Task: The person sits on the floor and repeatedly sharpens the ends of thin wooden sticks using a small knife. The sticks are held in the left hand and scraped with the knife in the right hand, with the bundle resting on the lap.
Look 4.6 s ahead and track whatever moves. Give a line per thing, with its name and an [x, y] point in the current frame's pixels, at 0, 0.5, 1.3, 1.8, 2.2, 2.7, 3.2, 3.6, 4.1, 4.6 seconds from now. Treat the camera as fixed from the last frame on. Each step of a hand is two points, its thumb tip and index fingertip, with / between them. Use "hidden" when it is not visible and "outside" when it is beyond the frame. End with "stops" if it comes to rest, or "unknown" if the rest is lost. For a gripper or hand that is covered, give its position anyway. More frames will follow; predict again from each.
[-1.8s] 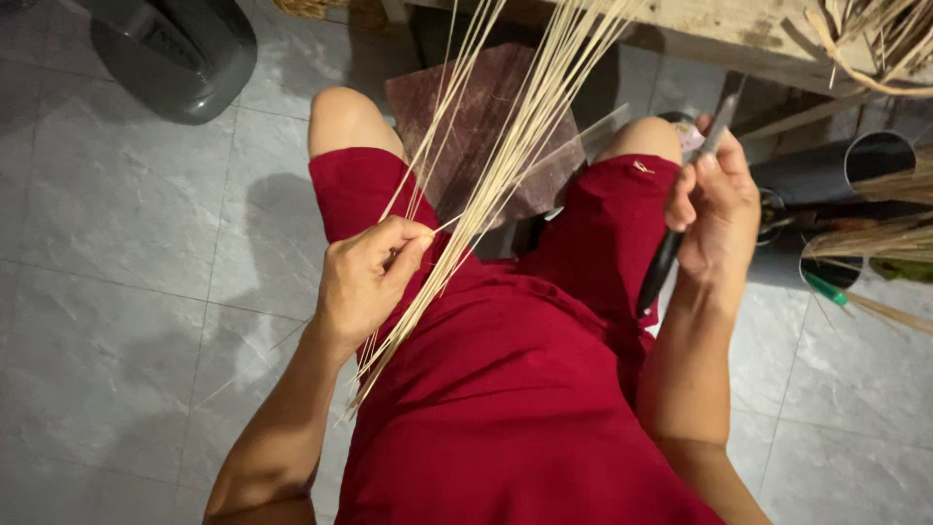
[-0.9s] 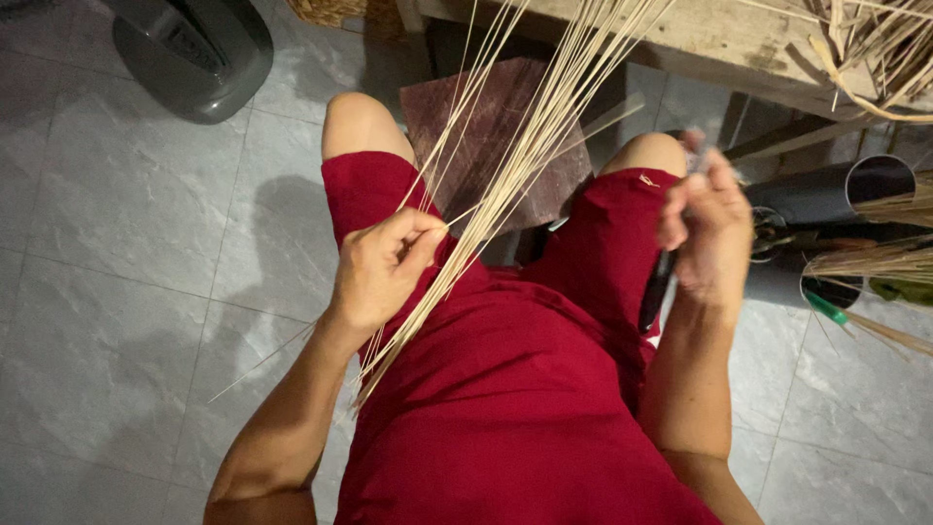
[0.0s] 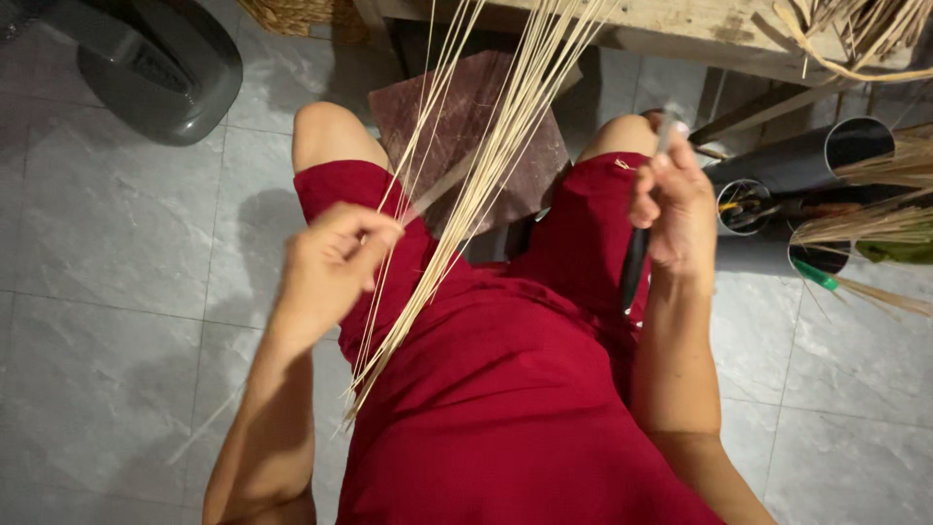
small knife with black handle: [647, 209] [584, 228] [544, 249] [527, 258] [601, 217] [721, 192] [530, 258] [646, 205] [577, 239] [567, 233]
thin wooden stick: [376, 242] [99, 151] [580, 174] [592, 114] [612, 147] [476, 142] [601, 122] [569, 178] [492, 161] [601, 140]
left hand: [392, 231]/[398, 224] [6, 208]/[9, 204] [484, 245]/[497, 232] [478, 230]/[484, 219] [427, 243]/[431, 240] [363, 251]/[369, 246] [465, 242]/[466, 238] [386, 264]/[399, 259] [410, 241]/[420, 236] [435, 243]/[438, 243]
right hand: [660, 158]/[656, 128] [576, 191]/[571, 143] [527, 220]/[518, 178] [510, 233]/[497, 193] [599, 181]/[591, 152] [744, 138]/[755, 107] [511, 235]/[495, 202] [653, 162]/[646, 138] [562, 211]/[550, 170] [553, 197]/[539, 175]

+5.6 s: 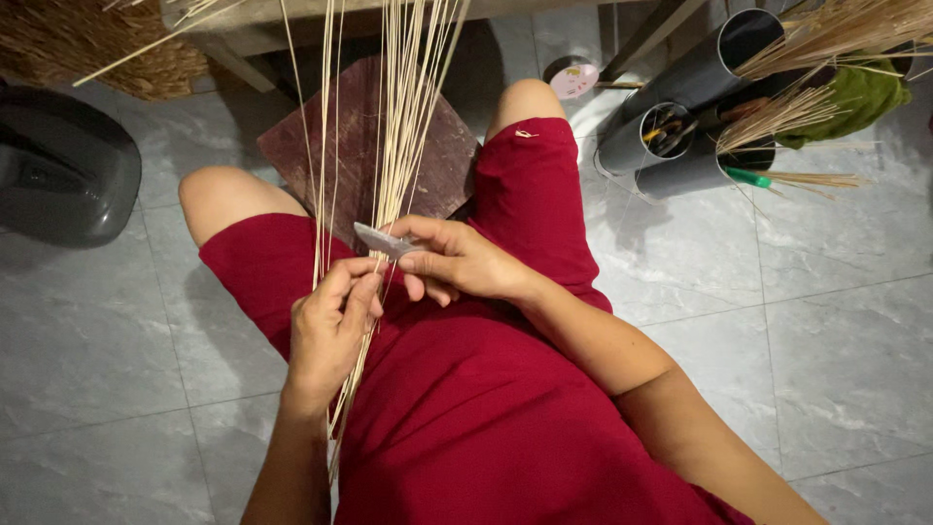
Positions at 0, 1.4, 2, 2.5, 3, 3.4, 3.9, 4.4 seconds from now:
small knife with black handle: [433, 264] [482, 233] [594, 145] [493, 223] [527, 183] [517, 200] [507, 204] [510, 199]
thin wooden stick: [391, 109] [472, 116] [385, 151] [475, 124] [376, 137] hidden hidden hidden
thin wooden stick: hidden hidden hidden hidden hidden hidden [331, 176] [305, 172]
left hand: [374, 278]/[382, 264] [377, 281]/[383, 277] [325, 297]/[333, 292] [389, 273]/[395, 270] [349, 266]/[351, 262] [390, 209]/[386, 210] [332, 150]/[321, 160] [304, 125]/[309, 131]
right hand: [404, 259]/[379, 246] [451, 210]/[429, 190] [588, 88]/[582, 50] [460, 193]/[444, 183] [503, 116]/[490, 103] [483, 137]/[466, 128] [468, 156]/[444, 141] [474, 155]/[450, 140]

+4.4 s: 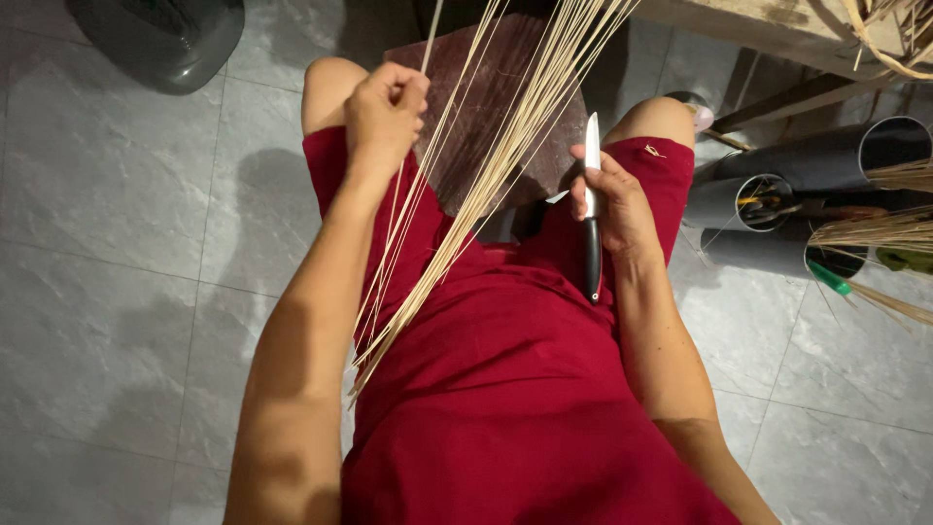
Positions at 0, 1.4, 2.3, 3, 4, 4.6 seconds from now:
small knife with black handle: [593, 207] [639, 213] [710, 188] [577, 226] [568, 234] [558, 241]
thin wooden stick: [415, 102] [415, 196] [443, 212] [507, 193] [518, 198] [515, 195]
left hand: [436, 56]/[437, 64] [397, 215]/[405, 207] [396, 234]/[400, 234] [466, 219]/[469, 217] [492, 211]/[490, 216] [489, 214]/[487, 217]
right hand: [579, 151]/[561, 127] [658, 167]/[639, 137] [727, 137]/[744, 97] [560, 195]/[549, 154] [550, 214]/[539, 166] [538, 217]/[520, 177]

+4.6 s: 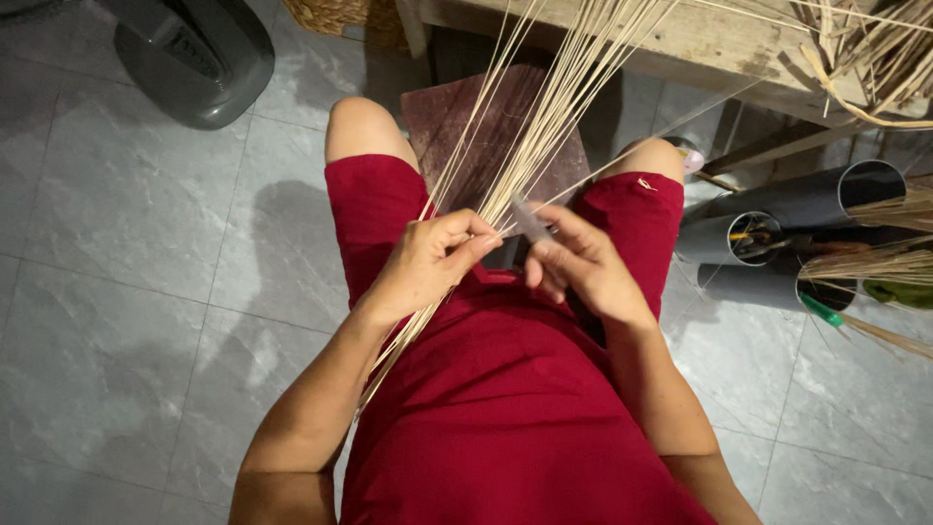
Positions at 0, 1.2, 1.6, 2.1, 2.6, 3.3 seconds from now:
small knife with black handle: [558, 267] [577, 247] [677, 222] [625, 263] [541, 268] [548, 264]
thin wooden stick: [518, 223] [496, 223] [393, 223] [159, 64] [540, 168] [608, 133]
left hand: [493, 240]/[491, 243] [471, 238]/[471, 239] [383, 230]/[395, 235] outside/[95, 5] [453, 191]/[453, 190] [497, 246]/[497, 234]
right hand: [539, 244]/[523, 207] [564, 218]/[555, 181] [691, 175]/[692, 145] [624, 250]/[597, 216] [525, 249]/[516, 191] [533, 238]/[521, 196]

